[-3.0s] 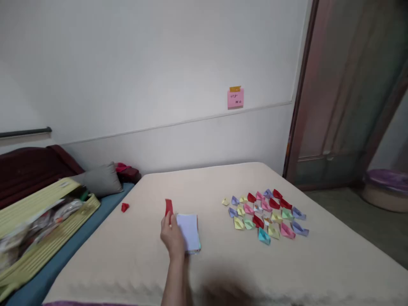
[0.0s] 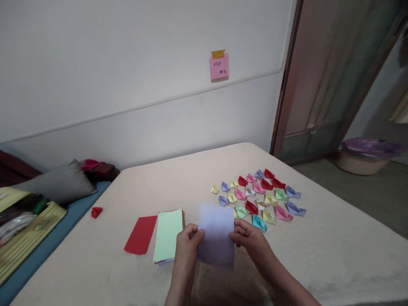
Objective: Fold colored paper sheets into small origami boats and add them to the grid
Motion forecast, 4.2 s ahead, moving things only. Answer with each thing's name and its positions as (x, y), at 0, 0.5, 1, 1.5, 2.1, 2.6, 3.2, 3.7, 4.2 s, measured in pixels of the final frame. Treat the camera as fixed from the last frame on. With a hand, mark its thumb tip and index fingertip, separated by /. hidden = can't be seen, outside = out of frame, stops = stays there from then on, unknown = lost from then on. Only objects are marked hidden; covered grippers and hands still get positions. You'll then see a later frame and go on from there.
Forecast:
lavender paper sheet: (216, 235) (224, 227) (221, 226) (224, 226) (221, 233) (228, 232) (219, 226) (217, 228) (216, 228)
left hand: (206, 228)/(204, 237) (211, 228)/(210, 240) (210, 229)/(203, 226) (217, 231)/(215, 229) (214, 228)/(214, 231) (227, 242)/(224, 247) (212, 229)/(211, 238) (201, 224)/(200, 230) (199, 224)/(198, 228)
right hand: (230, 233)/(227, 226) (236, 226)/(239, 231) (235, 226)/(237, 217) (234, 228)/(237, 212) (230, 231)/(228, 221) (232, 226)/(231, 229) (226, 242)/(223, 230) (226, 245)/(221, 233) (227, 245)/(222, 236)

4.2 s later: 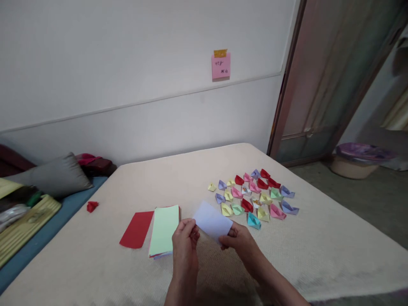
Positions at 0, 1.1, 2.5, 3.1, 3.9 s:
lavender paper sheet: (212, 221) (212, 222) (218, 223) stops
left hand: (195, 219)/(194, 223) (195, 218)/(194, 223) (217, 231)/(214, 234) (218, 230)/(207, 218) (215, 231)/(206, 218)
right hand: (222, 240)/(217, 231) (221, 240)/(217, 233) (225, 234)/(219, 219) (223, 231)/(221, 223) (227, 221)/(228, 218)

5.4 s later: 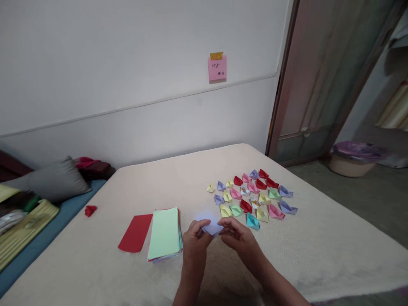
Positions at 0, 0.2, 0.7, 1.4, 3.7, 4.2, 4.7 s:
lavender paper sheet: (211, 224) (213, 224) (215, 230) (215, 230) (185, 216) (184, 222) (189, 224)
left hand: (212, 233)/(213, 224) (214, 232)/(215, 225) (213, 228)/(211, 233) (215, 231)/(203, 217) (181, 218)/(182, 213) (177, 219)/(181, 217) (183, 220)/(188, 219)
right hand: (221, 234)/(220, 226) (222, 231)/(222, 230) (222, 227)/(226, 233) (221, 231)/(225, 224) unknown

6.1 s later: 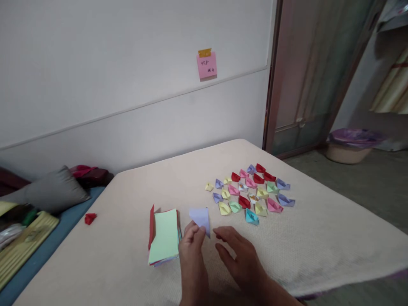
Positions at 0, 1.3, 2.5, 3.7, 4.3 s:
lavender paper sheet: (200, 220) (203, 224) (207, 231) (213, 227) (215, 226)
left hand: (205, 228)/(207, 229) (203, 228)/(200, 229) (215, 233)/(217, 236) (205, 226)/(215, 225) (212, 227)/(222, 225)
right hand: (221, 243)/(213, 232) (227, 242)/(211, 221) (217, 232)/(214, 229) (220, 231)/(217, 225) (225, 227)/(222, 223)

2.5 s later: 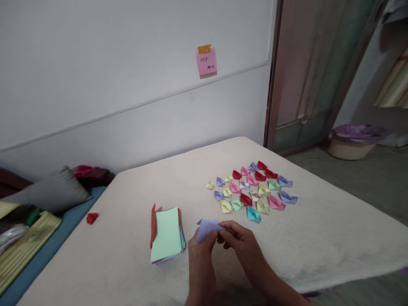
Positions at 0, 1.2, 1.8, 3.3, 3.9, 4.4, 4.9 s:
lavender paper sheet: (209, 229) (215, 225) (217, 224) (214, 230) stops
left hand: (216, 231)/(219, 233) (206, 224)/(217, 222) (213, 225)/(224, 223) (202, 222)/(211, 224) (199, 220)/(211, 222) (200, 221)/(211, 222) (204, 223)/(210, 229)
right hand: (219, 230)/(216, 227) (222, 229)/(219, 223) (227, 224)/(224, 221) (223, 237)/(219, 219) stops

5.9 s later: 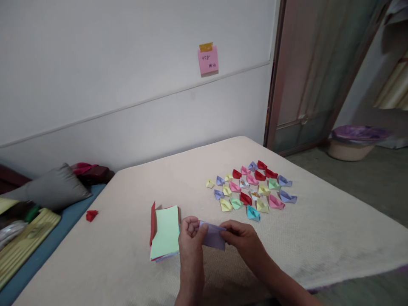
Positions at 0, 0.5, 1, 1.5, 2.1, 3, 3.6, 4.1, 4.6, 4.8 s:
lavender paper sheet: (214, 235) (210, 231) (216, 225) stops
left hand: (204, 223)/(198, 220) (209, 228)/(202, 216) (209, 237)/(208, 223) (218, 231)/(217, 229) (218, 233)/(212, 240) (217, 230)/(201, 217) (211, 228)/(200, 216) (204, 221)/(200, 215) (204, 225)/(201, 214) (207, 225)/(210, 221)
right hand: (221, 232)/(218, 235) (227, 228)/(218, 226) (227, 226)/(225, 221) (226, 225)/(226, 229) (225, 226)/(229, 232) (226, 224)/(234, 225) (228, 223)/(233, 224) (227, 222)/(232, 224) (227, 224)/(227, 224) (227, 224)/(226, 224)

